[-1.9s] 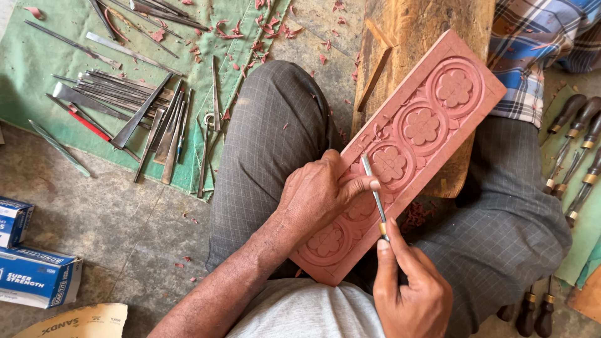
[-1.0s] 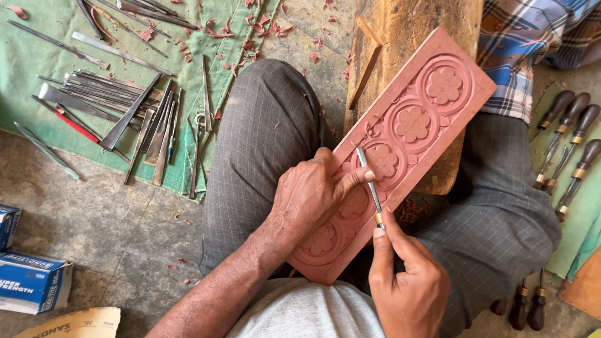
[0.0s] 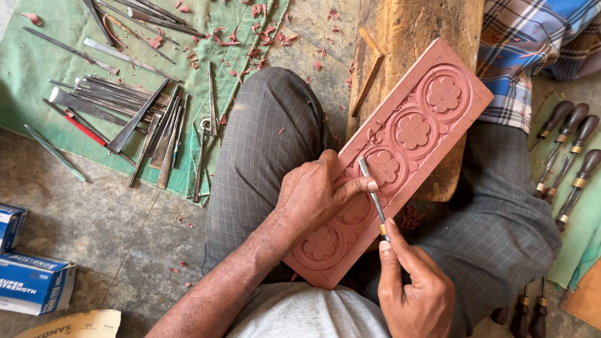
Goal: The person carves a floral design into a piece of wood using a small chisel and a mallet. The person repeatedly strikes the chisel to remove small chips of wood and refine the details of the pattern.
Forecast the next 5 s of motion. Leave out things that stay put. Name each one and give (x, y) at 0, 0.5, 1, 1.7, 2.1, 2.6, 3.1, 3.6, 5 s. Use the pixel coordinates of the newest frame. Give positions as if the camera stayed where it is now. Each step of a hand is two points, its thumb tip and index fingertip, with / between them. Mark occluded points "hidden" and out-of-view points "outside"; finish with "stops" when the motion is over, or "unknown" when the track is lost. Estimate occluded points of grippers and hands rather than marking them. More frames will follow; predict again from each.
straight chisel with dark handle and brass ferrule: (384, 229) (395, 214) (383, 235) (381, 235) (382, 236) (380, 235) (379, 231) (380, 216) (378, 224)
left hand: (376, 188)/(332, 178) (376, 180)/(330, 176) (379, 200)/(334, 178) (379, 194)/(333, 179) (379, 193)/(335, 181) (377, 192)/(333, 180) (376, 188)/(330, 179) (375, 178)/(328, 177) (373, 183)/(328, 180)
right hand: (385, 245)/(391, 220) (403, 229)/(406, 205) (384, 252)/(390, 226) (381, 249)/(387, 225) (381, 250)/(387, 225) (380, 250)/(387, 225) (379, 246)/(385, 223) (381, 231)/(387, 210) (379, 238)/(386, 214)

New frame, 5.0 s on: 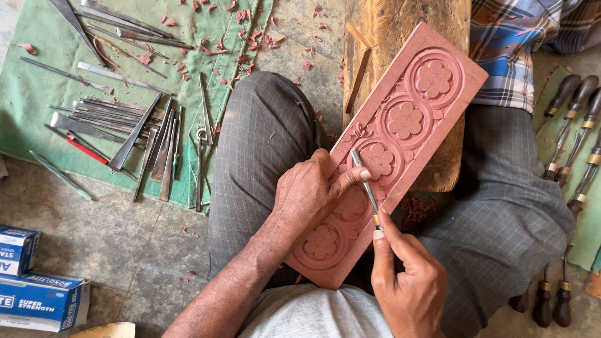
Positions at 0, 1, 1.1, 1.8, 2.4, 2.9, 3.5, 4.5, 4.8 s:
straight chisel with dark handle and brass ferrule: (377, 220) (382, 236) (382, 237) (380, 230) (379, 228) (377, 220) (379, 220) (431, 207) (448, 229)
left hand: (370, 178)/(326, 179) (375, 196)/(330, 175) (375, 197)/(330, 176) (375, 188)/(330, 178) (373, 184)/(329, 180) (372, 177)/(328, 182) (371, 177)/(329, 182) (377, 185)/(331, 177) (355, 129)/(317, 77)
right hand: (380, 234)/(385, 209) (384, 251)/(390, 225) (384, 253)/(389, 227) (382, 247)/(387, 222) (379, 244)/(384, 220) (378, 237)/(384, 213) (379, 236)/(385, 212) (431, 228)/(437, 198) (454, 250)/(464, 222)

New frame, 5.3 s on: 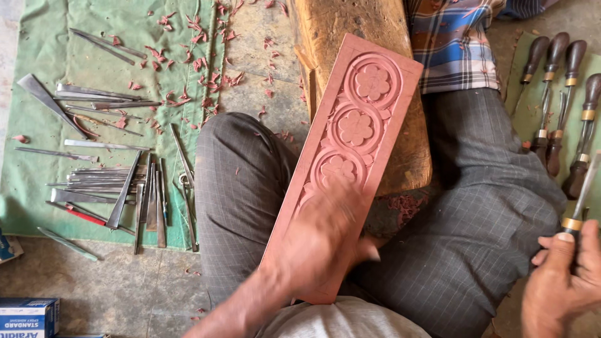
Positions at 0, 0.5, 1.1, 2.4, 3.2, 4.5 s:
pink carved floral wood panel: (339, 172) (331, 171) (332, 170) (327, 153) (383, 76) (383, 87)
straight chisel with dark handle and brass ferrule: (572, 224) (550, 225) (551, 227) (499, 154) (436, 198) (390, 203)
left hand: (374, 254)/(358, 202) (361, 219)/(348, 213) (335, 183)/(263, 131) (314, 215)/(318, 124) (367, 182)/(330, 90) (361, 166)/(315, 149)
right hand: (561, 235)/(582, 214) (535, 243)/(554, 229) (527, 240)/(556, 230) (492, 169)/(494, 148) (423, 209)/(434, 185) (393, 218)/(395, 192)

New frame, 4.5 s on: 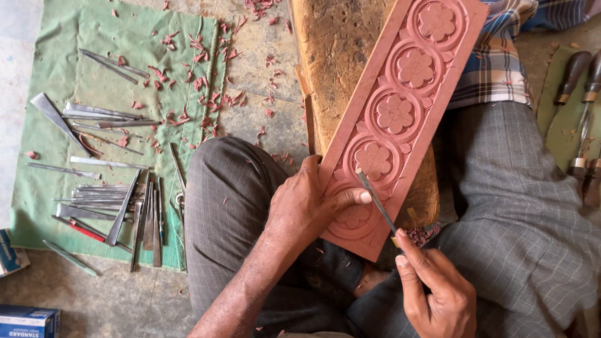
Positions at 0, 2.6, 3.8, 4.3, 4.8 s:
pink carved floral wood panel: (394, 113) (393, 129) (403, 131) (401, 128) (398, 127)
bent-tip gouge with dark wooden handle: hidden hidden (410, 263) (401, 260) (398, 259)
left hand: (366, 199)/(320, 174) (375, 210)/(347, 186) (379, 202)/(331, 155) (375, 198)/(330, 155) (372, 195)/(332, 154)

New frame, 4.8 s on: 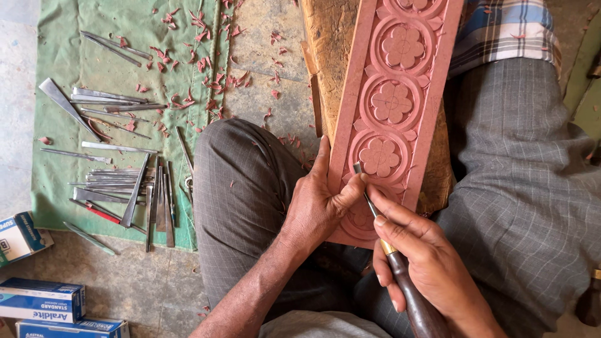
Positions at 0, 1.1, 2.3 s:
pink carved floral wood panel: (391, 101) (384, 95) (378, 89)
bent-tip gouge with dark wooden handle: (389, 245) (394, 238) (394, 232)
right hand: (381, 220)/(363, 189) (383, 215)/(363, 184) (380, 208)/(360, 177)

